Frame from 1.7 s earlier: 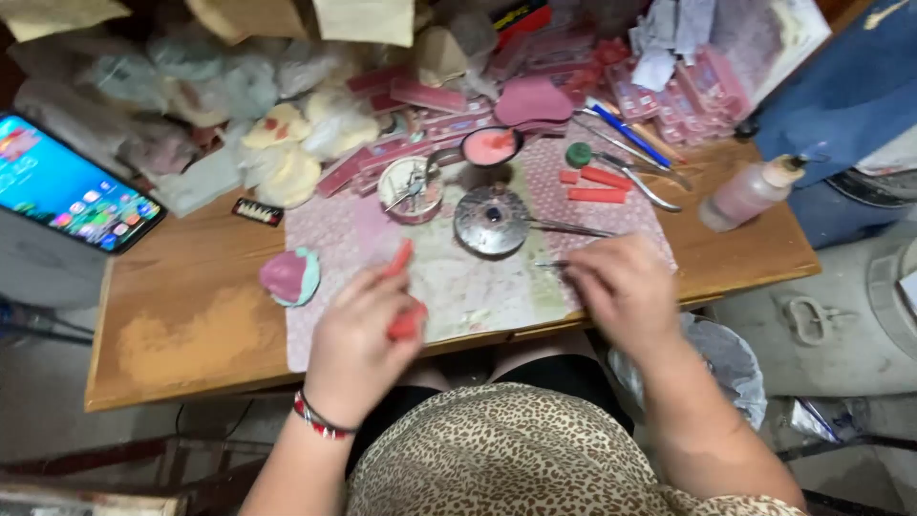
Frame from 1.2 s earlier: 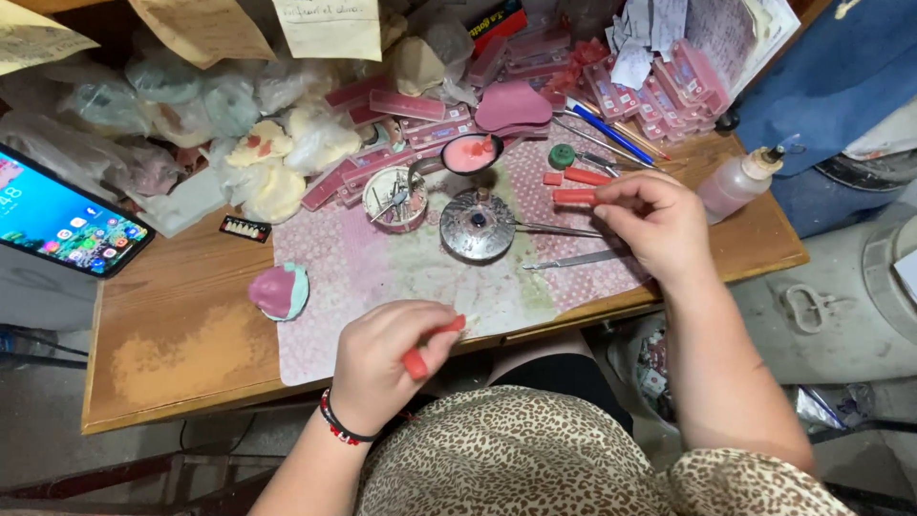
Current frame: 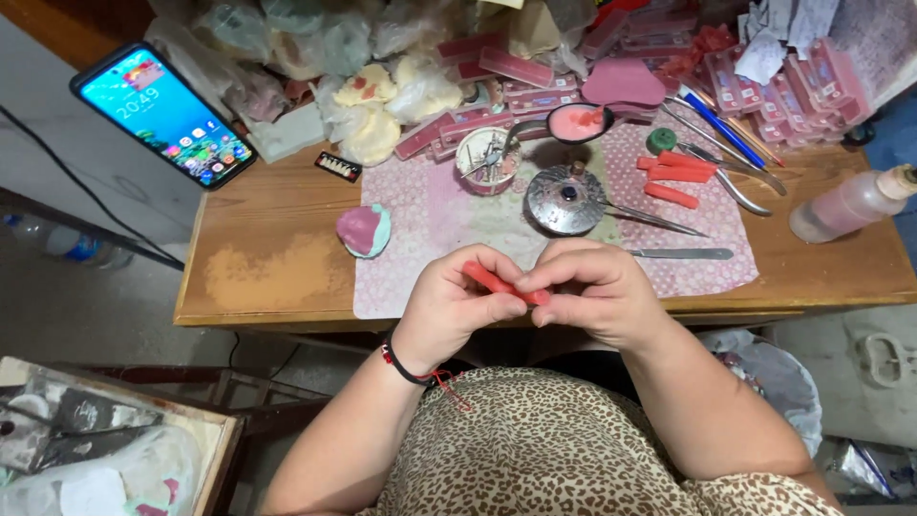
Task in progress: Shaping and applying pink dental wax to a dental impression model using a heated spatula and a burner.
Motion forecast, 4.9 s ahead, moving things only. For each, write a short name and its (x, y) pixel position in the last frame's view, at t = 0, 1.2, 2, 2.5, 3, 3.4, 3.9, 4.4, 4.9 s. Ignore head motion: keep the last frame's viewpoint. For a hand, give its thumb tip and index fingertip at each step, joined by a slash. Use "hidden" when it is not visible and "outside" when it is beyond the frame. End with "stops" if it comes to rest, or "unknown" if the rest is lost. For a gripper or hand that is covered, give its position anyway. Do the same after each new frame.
long red wax roll: (503, 285) (496, 252) (495, 247) (505, 242) (606, 169) (586, 174) (547, 161) (568, 179) (609, 169)
left hand: (532, 305)/(522, 278) (508, 294)/(487, 235) (478, 282)/(487, 232) (480, 274)/(495, 226) (489, 275)/(486, 210) (549, 228)/(558, 182) (532, 200)/(536, 191) (555, 216)/(559, 206) (545, 209)/(542, 177)
right hand: (528, 319)/(523, 286) (510, 254)/(513, 235) (517, 269)/(525, 246) (530, 271)/(538, 259) (610, 201)/(626, 194) (600, 205)/(613, 198) (596, 197)/(606, 186) (585, 209)/(590, 197) (612, 205)/(621, 198)

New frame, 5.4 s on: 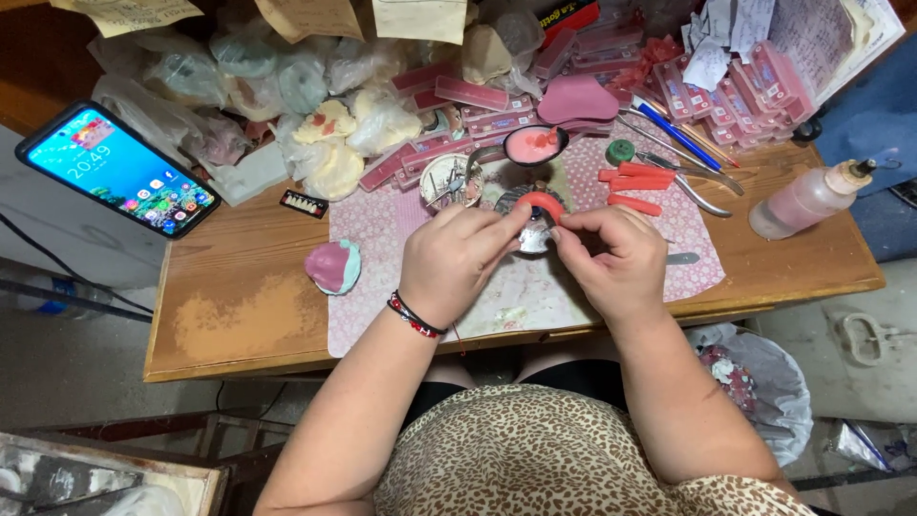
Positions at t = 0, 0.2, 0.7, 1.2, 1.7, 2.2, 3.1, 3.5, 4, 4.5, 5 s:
long red wax roll: (540, 199) (525, 190) (528, 200) (479, 234) (391, 277) (404, 282) (400, 280) (409, 286) (415, 286) (400, 284) (406, 285)
round green dental model with pink palate plate: (332, 267) (332, 267) (332, 267) (334, 270) (400, 307) (402, 307) (396, 306) (402, 308) stops
left hand: (520, 237)/(525, 212) (511, 226)/(518, 212) (520, 238)/(523, 225) (373, 290)/(295, 233) (414, 351)/(390, 255) (418, 332)/(387, 263) (405, 326)/(390, 265) (413, 326)/(390, 265) (417, 328)/(401, 267) (424, 332)/(411, 272) (434, 333)/(391, 271)
right hand: (557, 226)/(562, 222) (550, 223)/(558, 204) (550, 222)/(557, 204) (510, 263)/(521, 254) (412, 296)/(410, 290) (416, 311)/(414, 290) (414, 310)/(410, 291) (407, 297)/(414, 276) (417, 289)/(435, 293) (422, 291)/(439, 295) (430, 302)/(419, 269)

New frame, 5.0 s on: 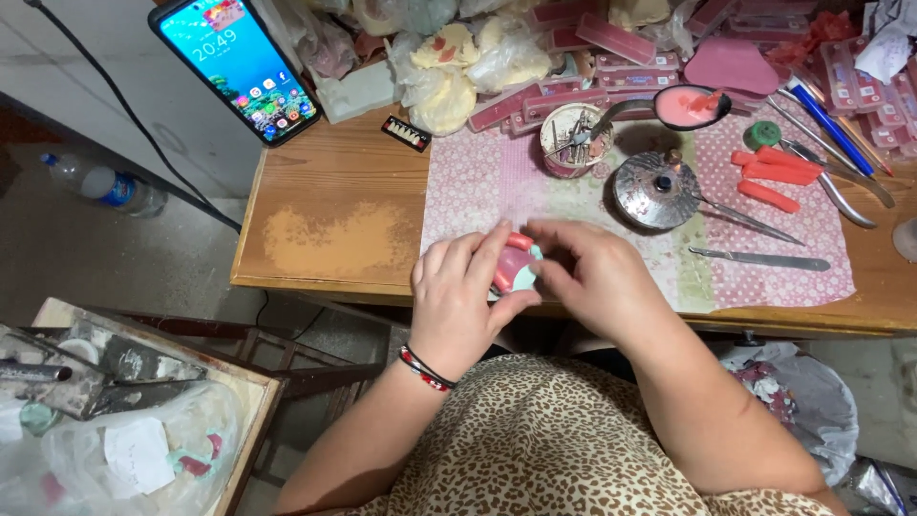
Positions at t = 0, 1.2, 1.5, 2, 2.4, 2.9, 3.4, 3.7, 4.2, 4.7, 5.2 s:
long red wax roll: (517, 241) (510, 275) (507, 278) (509, 277) (507, 276) (315, 277) (199, 347) (351, 268) (551, 197) (549, 187) (540, 193)
round green dental model with pink palate plate: (514, 265) (512, 255) (509, 254) (511, 255) (512, 257) (320, 248) (211, 307) (365, 250) (559, 192) (549, 187) (542, 186)
plastic alcohol torch bottle: (907, 239) (907, 239) (907, 239) (907, 239) (907, 239) (907, 239) (907, 239) (907, 239) outside (609, 245) (587, 254)
left hand: (537, 296)/(505, 224) (520, 288)/(505, 268) (517, 289)/(500, 271) (517, 290)/(503, 272) (511, 307)/(497, 229) (360, 272)/(278, 211) (266, 358)/(154, 278) (382, 297)/(335, 215) (572, 239)/(542, 167) (564, 227)/(522, 155) (562, 229)/(515, 154)
right hand: (534, 264)/(529, 227) (522, 289)/(519, 270) (517, 286)/(517, 273) (534, 279)/(527, 264) (537, 280)/(529, 226) (456, 309)/(501, 211) (303, 418)/(300, 390) (559, 302)/(568, 275) outside (605, 290)/(660, 210) (582, 291)/(631, 229)

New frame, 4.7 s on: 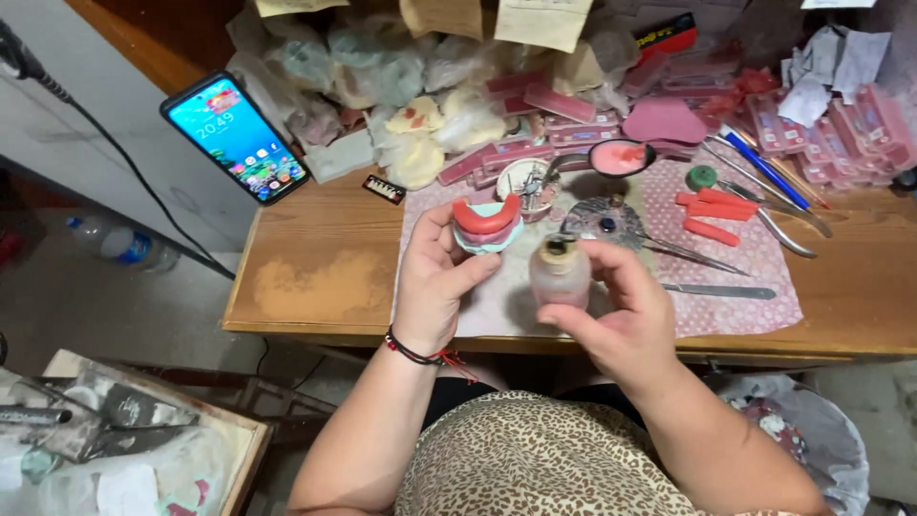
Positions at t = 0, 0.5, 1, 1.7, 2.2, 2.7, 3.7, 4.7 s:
long red wax roll: (487, 225) (479, 231) (468, 235) (458, 241) (473, 221) (463, 220) (442, 224) (439, 228)
round green dental model with pink palate plate: (487, 225) (480, 225) (474, 230) (465, 233) (445, 218) (436, 220) (429, 221) (439, 225)
plastic alcohol torch bottle: (560, 277) (537, 284) (544, 278) (563, 266) (511, 278) (510, 275) (520, 263) (528, 251)
left hand: (501, 259)/(465, 199) (498, 261)/(458, 199) (477, 264)/(456, 196) (463, 271)/(450, 201) (478, 243)/(407, 211) (476, 243)/(401, 214) (464, 245)/(395, 207) (450, 259)/(411, 199)
right hand: (542, 314)/(582, 241) (516, 314)/(550, 257) (525, 304)/(556, 250) (547, 292)/(580, 236) (482, 308)/(515, 254) (482, 299)/(512, 255) (497, 290)/(526, 243) (505, 280)/(536, 225)

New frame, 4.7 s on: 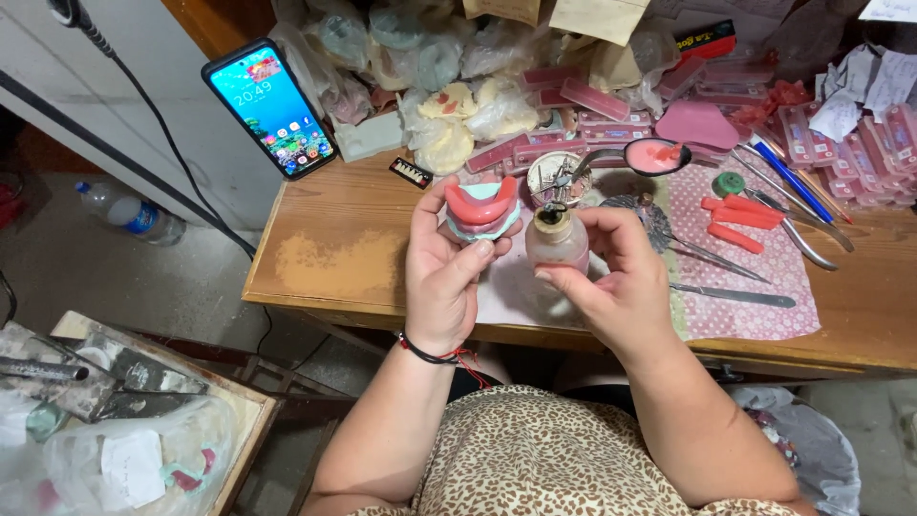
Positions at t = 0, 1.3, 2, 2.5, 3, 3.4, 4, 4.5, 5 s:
long red wax roll: (481, 212) (358, 220) (107, 304) (313, 230) (360, 240) (344, 250) stops
round green dental model with pink palate plate: (481, 209) (365, 217) (125, 291) (295, 227) (346, 227) (330, 227) stops
left hand: (492, 244)/(454, 182) (360, 248)/(334, 197) (59, 336)/(49, 275) (287, 253)/(286, 200) (345, 256)/(336, 215) (292, 253)/(321, 244) stops
right hand: (542, 270)/(579, 216) (770, 304)/(759, 282) (209, 357)/(208, 284) (372, 201)/(354, 194) (372, 212)/(361, 201) (374, 228)/(331, 230) (386, 228)/(334, 236) (389, 230)/(336, 236) (386, 224)/(333, 227)

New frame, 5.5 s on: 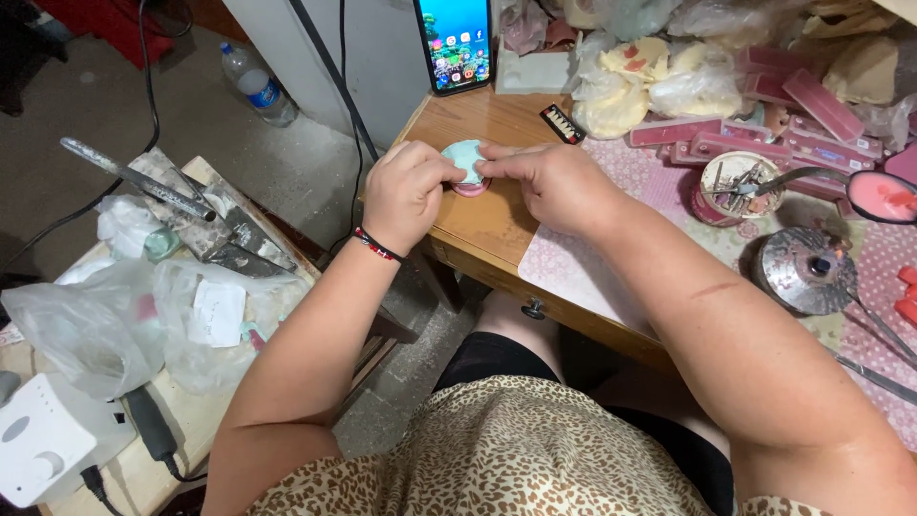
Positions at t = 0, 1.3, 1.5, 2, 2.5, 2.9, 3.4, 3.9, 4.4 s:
horseshoe-shaped green and pink dental model: (256, 337) (256, 337) (256, 337) (256, 337) (256, 337) (261, 350) (477, 273) (661, 277) (655, 265)
short red wax stick: hidden hidden hidden hidden hidden hidden outside outside (697, 293)
left hand: (433, 167)/(459, 184) (442, 168)/(468, 175) (443, 168)/(470, 174) (441, 244)/(445, 207) (245, 338)/(234, 314) (258, 346)/(239, 334) (440, 255)/(431, 225) (657, 251)/(667, 233) (618, 252)/(651, 238)
right hand: (528, 181)/(480, 172) (525, 173)/(480, 167) (526, 173)/(480, 165) (537, 176)/(500, 129) (524, 181)/(519, 147) (501, 407)/(485, 384) (848, 419)/(844, 410) outside (701, 307)/(701, 282)

